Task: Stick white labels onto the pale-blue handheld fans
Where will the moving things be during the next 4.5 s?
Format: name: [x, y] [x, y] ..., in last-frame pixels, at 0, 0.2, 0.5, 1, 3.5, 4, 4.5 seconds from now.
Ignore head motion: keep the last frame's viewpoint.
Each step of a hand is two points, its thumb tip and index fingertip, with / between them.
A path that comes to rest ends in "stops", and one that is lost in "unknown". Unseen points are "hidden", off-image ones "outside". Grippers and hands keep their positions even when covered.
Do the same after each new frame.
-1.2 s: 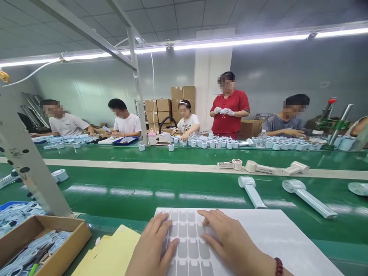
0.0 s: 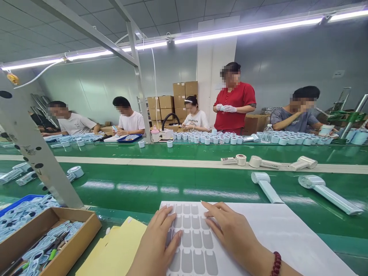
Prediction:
pale-blue handheld fan: [72, 175] [72, 175] [72, 175] [72, 175] hidden [184, 251] hidden
grey film sticker: hidden hidden hidden hidden [207, 219] [213, 212] outside
small white oval label: hidden hidden hidden hidden [206, 195] [213, 191] outside
right hand: [212, 218]/[201, 204] [212, 217]/[201, 207] [210, 213]/[199, 207] [209, 216]/[198, 207] [207, 210]/[206, 197] [210, 211]/[211, 193] unknown

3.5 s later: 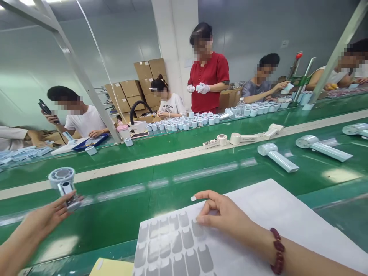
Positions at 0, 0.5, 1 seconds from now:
grey film sticker: [199, 230] [206, 235] hidden
small white oval label: [193, 199] [201, 203] hidden
right hand: [197, 221]/[194, 200] [202, 242]/[198, 202] unknown

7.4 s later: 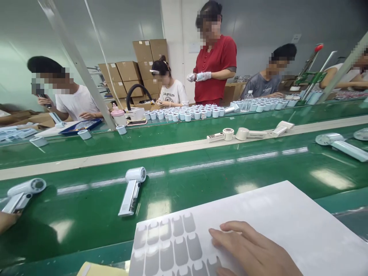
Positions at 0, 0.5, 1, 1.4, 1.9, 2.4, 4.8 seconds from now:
grey film sticker: hidden [213, 269] outside hidden hidden hidden hidden
small white oval label: hidden [203, 226] [240, 250] hidden hidden hidden hidden

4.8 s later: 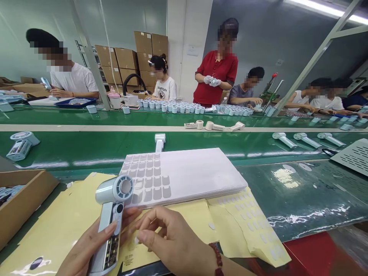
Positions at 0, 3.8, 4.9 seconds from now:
pale-blue handheld fan: [111, 222] [136, 136] [136, 136]
pale-blue handheld fan: [21, 146] [101, 199] [110, 212]
grey film sticker: hidden [140, 224] [112, 238]
small white oval label: hidden [148, 189] [125, 198]
left hand: [121, 228]/[120, 209] [105, 195]/[116, 181] [117, 197]/[116, 192]
right hand: [134, 239]/[139, 237] [136, 223]/[149, 188] [93, 255]/[124, 196]

